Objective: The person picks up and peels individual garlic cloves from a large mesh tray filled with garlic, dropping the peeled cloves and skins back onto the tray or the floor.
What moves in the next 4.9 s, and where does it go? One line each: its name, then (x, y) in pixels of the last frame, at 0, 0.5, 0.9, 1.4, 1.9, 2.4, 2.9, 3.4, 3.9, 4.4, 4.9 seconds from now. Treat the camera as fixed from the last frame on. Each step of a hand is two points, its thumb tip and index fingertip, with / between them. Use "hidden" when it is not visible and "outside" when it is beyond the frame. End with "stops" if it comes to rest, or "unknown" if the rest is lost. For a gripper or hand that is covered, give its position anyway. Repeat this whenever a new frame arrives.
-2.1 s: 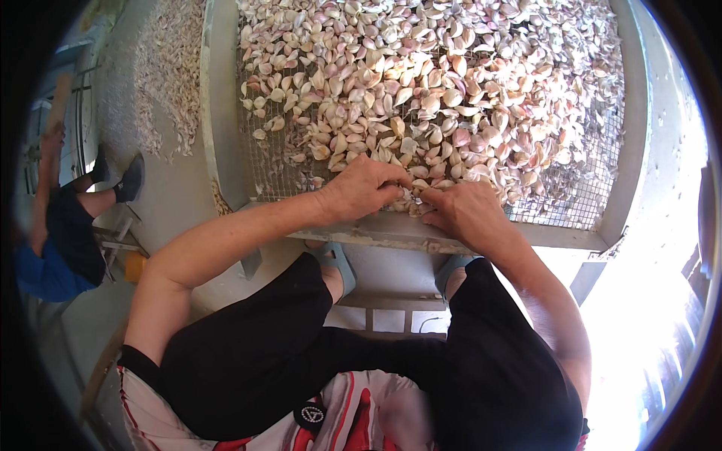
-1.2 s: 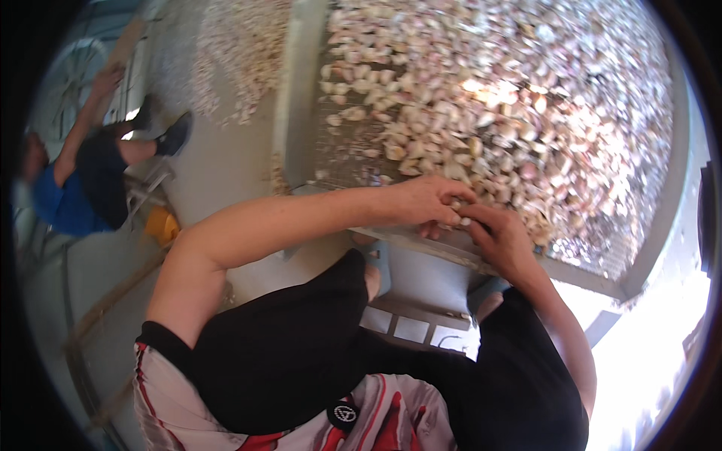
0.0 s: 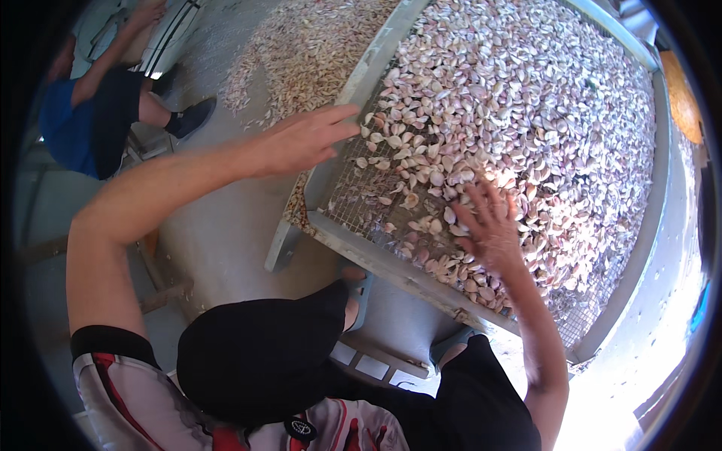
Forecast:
pinkish-tan garlic clove: hidden hidden hidden hidden (486, 219) (504, 233) (498, 236) hidden hidden hidden hidden
pale garlic clove: hidden hidden hidden hidden hidden (489, 211) (481, 215) (473, 219) hidden hidden hidden
left hand: (327, 150)/(359, 130) (444, 213)/(470, 184) (451, 182)/(468, 170) (474, 177)/(476, 176) (473, 198)/(481, 192) (484, 213)/(494, 207) (491, 232)/(500, 227) (474, 228)/(479, 228) (496, 243)/(516, 223) (491, 233)/(504, 218) (501, 238)/(514, 225)
right hand: (453, 241)/(456, 203) (549, 223)/(574, 201) (456, 291)/(456, 262) (548, 240)/(556, 229) (488, 238)/(494, 227) (499, 244)/(496, 230) (497, 237)/(493, 233) (560, 228)/(563, 218) (512, 243)/(501, 235) (500, 243)/(496, 225) (513, 240)/(498, 228)

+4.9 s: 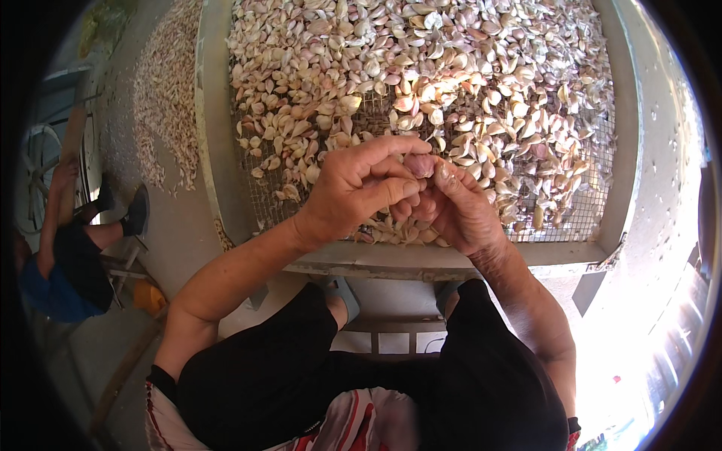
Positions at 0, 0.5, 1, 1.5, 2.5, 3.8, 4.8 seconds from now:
cream garlic clove: hidden hidden (414, 168) (429, 148) (429, 172) hidden (422, 197)
brownish garlic clove: hidden hidden (400, 103) (400, 149) (408, 153) (405, 200) hidden
left hand: (411, 182)/(424, 155) (384, 164)/(386, 160) (393, 110)/(404, 88) (397, 154)/(401, 148) (401, 166)/(405, 151) (400, 207)/(402, 184) (415, 201)/(412, 198)
right hand: (435, 172)/(410, 168) (434, 123)/(434, 102) (421, 168)/(408, 158) (448, 157)/(434, 143) (434, 162)/(422, 152) (410, 205)/(420, 196) (431, 201)/(432, 185)

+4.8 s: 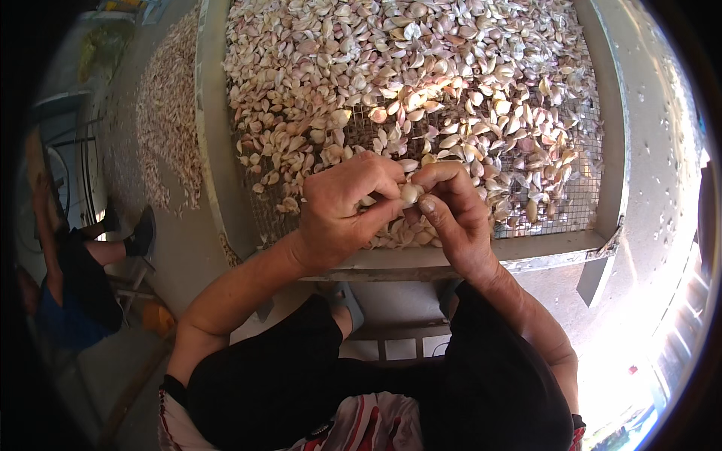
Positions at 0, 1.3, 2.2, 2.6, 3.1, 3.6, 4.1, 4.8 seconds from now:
left hand: (404, 198)/(400, 194) (394, 205)/(399, 194) (406, 196)/(412, 188) (391, 202)/(390, 185) (398, 198)/(396, 182) (410, 188)/(407, 185) (424, 203)/(422, 179) (417, 204)/(420, 192)
right hand: (420, 198)/(419, 182) (576, 166)/(578, 154) (521, 128)/(541, 99) (447, 216)/(432, 189) (474, 166)/(462, 158) (433, 195)/(433, 183) (437, 185)/(439, 178) (427, 197)/(431, 187)

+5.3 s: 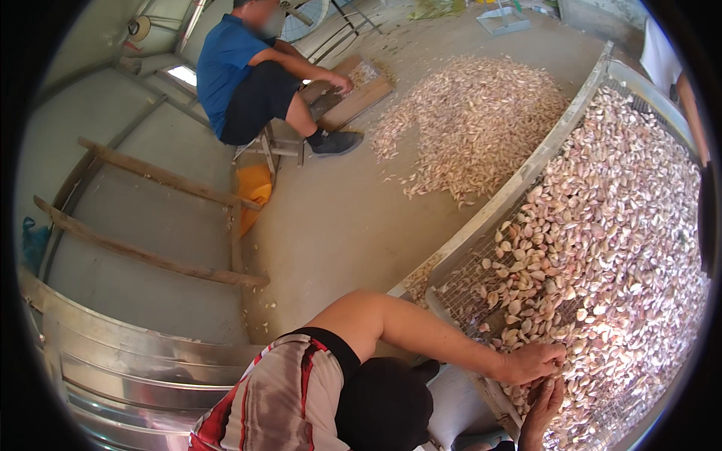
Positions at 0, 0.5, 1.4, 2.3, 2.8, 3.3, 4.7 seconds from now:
left hand: (558, 367)/(559, 364) (549, 366)/(549, 360) (548, 372)/(553, 372) (559, 349)/(562, 345) (558, 298)/(574, 262) (550, 363)/(579, 338) (607, 342)/(603, 350)
right hand: (553, 379)/(544, 380) (541, 375)/(534, 374) (550, 378)/(539, 376) (548, 377)/(550, 369) (636, 339)/(649, 329) (582, 388)/(584, 386) (599, 360)/(595, 359)

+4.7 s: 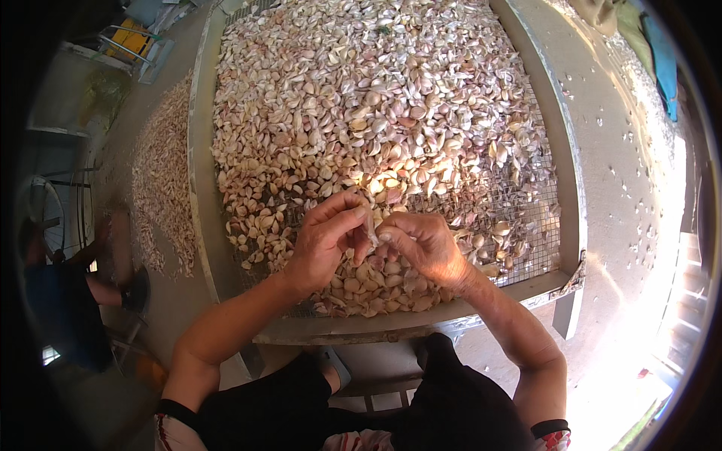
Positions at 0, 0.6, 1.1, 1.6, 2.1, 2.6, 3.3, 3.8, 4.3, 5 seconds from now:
papery white garlic piece: hidden (477, 124) (379, 221) hidden hidden hidden hidden hidden hidden hidden
large white garlic clove: hidden hidden hidden hidden hidden hidden (385, 218) (379, 234) (384, 230) (374, 241)
left hand: (358, 209)/(370, 215) (362, 230)/(368, 228) (370, 211)/(373, 207) (370, 239)/(373, 238) (376, 242)/(379, 236) (370, 229)/(377, 216) (380, 234)/(383, 200) (362, 235)/(370, 219) (369, 237)/(376, 224) (373, 251)/(374, 235)
right hand: (391, 217)/(388, 220) (471, 124)/(465, 123) (382, 221)/(372, 216) (628, 172)/(619, 157) (452, 156)/(450, 142) (439, 180)/(438, 169) (395, 222)/(385, 204) (387, 237)/(377, 213) (393, 240)/(389, 222) (385, 246)/(383, 229)

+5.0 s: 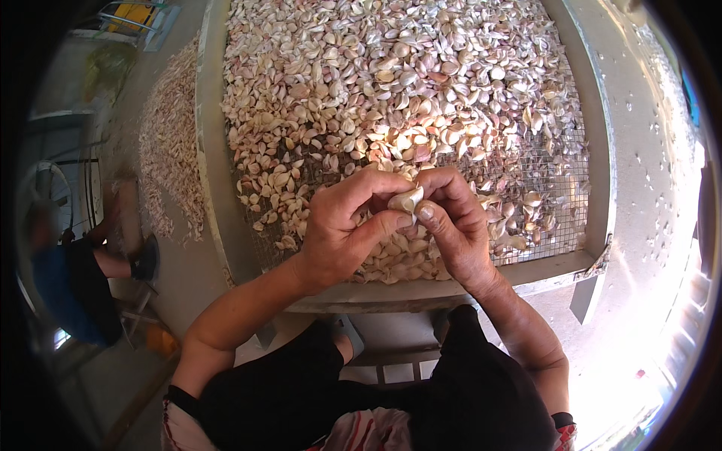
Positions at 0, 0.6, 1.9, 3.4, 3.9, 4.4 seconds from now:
large white garlic clove: (406, 201) (416, 200) (404, 181) (399, 184) (407, 203) hidden
left hand: (404, 211)/(407, 194) (402, 214)/(414, 198) (401, 179)/(407, 174) (394, 183)/(402, 167) (402, 206)/(419, 191) (324, 202)/(318, 171)
right hand: (417, 207)/(415, 187) (405, 215)/(406, 195) (425, 181)/(416, 178) (415, 183)/(402, 177) (431, 191)/(409, 184) (670, 196)/(657, 174)

